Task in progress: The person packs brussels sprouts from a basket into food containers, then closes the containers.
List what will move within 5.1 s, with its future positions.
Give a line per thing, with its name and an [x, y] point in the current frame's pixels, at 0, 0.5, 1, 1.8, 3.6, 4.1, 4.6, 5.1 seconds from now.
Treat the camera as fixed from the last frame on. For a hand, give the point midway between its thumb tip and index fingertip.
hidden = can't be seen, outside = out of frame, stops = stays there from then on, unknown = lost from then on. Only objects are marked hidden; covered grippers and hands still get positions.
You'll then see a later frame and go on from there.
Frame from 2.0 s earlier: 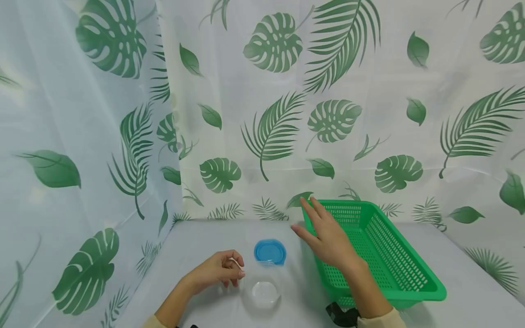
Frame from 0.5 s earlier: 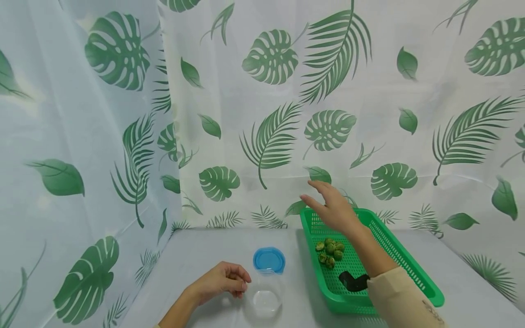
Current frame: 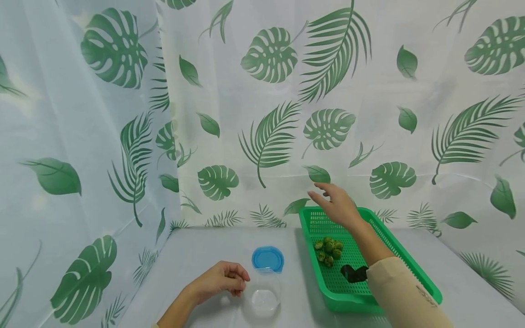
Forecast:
green brussels sprout: [338, 245] [338, 245] [338, 245] [338, 245] [337, 245] [336, 242] [334, 237] [331, 223]
right hand: [321, 188] [328, 196] [330, 210] [336, 226] [345, 243] [343, 240] [343, 234] [336, 223]

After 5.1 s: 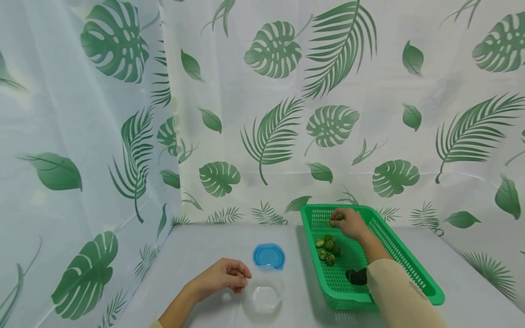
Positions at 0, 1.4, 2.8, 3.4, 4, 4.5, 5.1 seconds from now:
green brussels sprout: [333, 221] [305, 196] [292, 216] [285, 224] [276, 235] [267, 250] [263, 262]
right hand: [338, 221] [314, 196] [304, 217] [296, 225] [287, 237] [274, 253] [270, 264]

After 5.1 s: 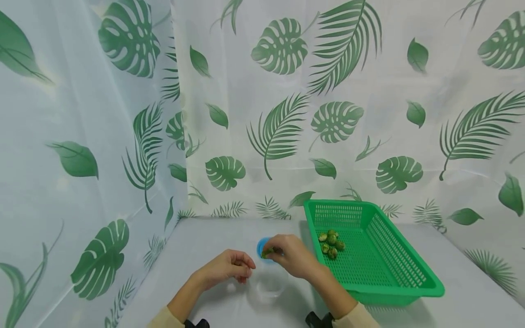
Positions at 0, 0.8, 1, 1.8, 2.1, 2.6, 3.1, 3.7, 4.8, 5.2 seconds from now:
green brussels sprout: [267, 253] [262, 269] [261, 275] stops
right hand: [274, 255] [270, 272] [269, 277] [271, 280] [271, 278] [272, 276] [271, 267] [277, 249] [297, 215] [298, 201]

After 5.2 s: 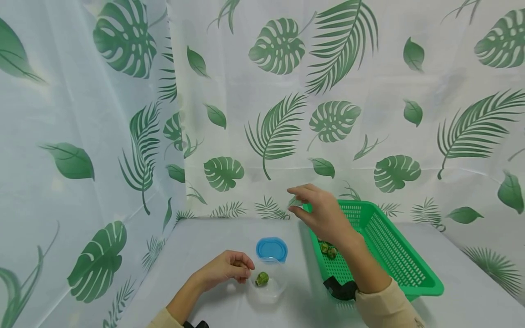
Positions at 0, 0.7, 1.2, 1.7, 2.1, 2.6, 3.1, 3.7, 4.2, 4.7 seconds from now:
right hand: [297, 201] [309, 189] [320, 193] [325, 201] [328, 206] [333, 216] [335, 224] [337, 228] [338, 230] [340, 233]

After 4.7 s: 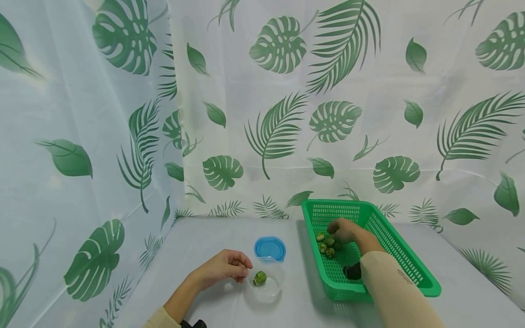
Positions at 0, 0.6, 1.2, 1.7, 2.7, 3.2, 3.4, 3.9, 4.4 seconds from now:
green brussels sprout: [331, 234] [332, 233] [333, 231] [334, 226] [329, 214] [320, 205] [317, 203] [307, 196] [296, 196]
right hand: [339, 233] [341, 236] [340, 233] [338, 229] [333, 217] [325, 207] [322, 204] [313, 198] [305, 196]

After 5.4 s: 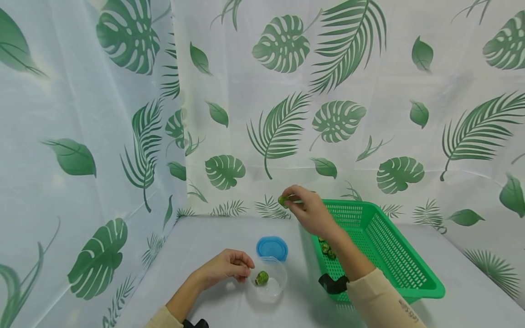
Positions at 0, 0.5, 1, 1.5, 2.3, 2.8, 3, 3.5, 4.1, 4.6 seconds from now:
green brussels sprout: [282, 200] [278, 211] [278, 221] [278, 230] [275, 241] [271, 247] [270, 250] [269, 257] [265, 271] [264, 277]
right hand: [292, 201] [288, 211] [288, 223] [288, 230] [283, 241] [278, 246] [277, 250] [277, 258] [273, 269] [271, 275]

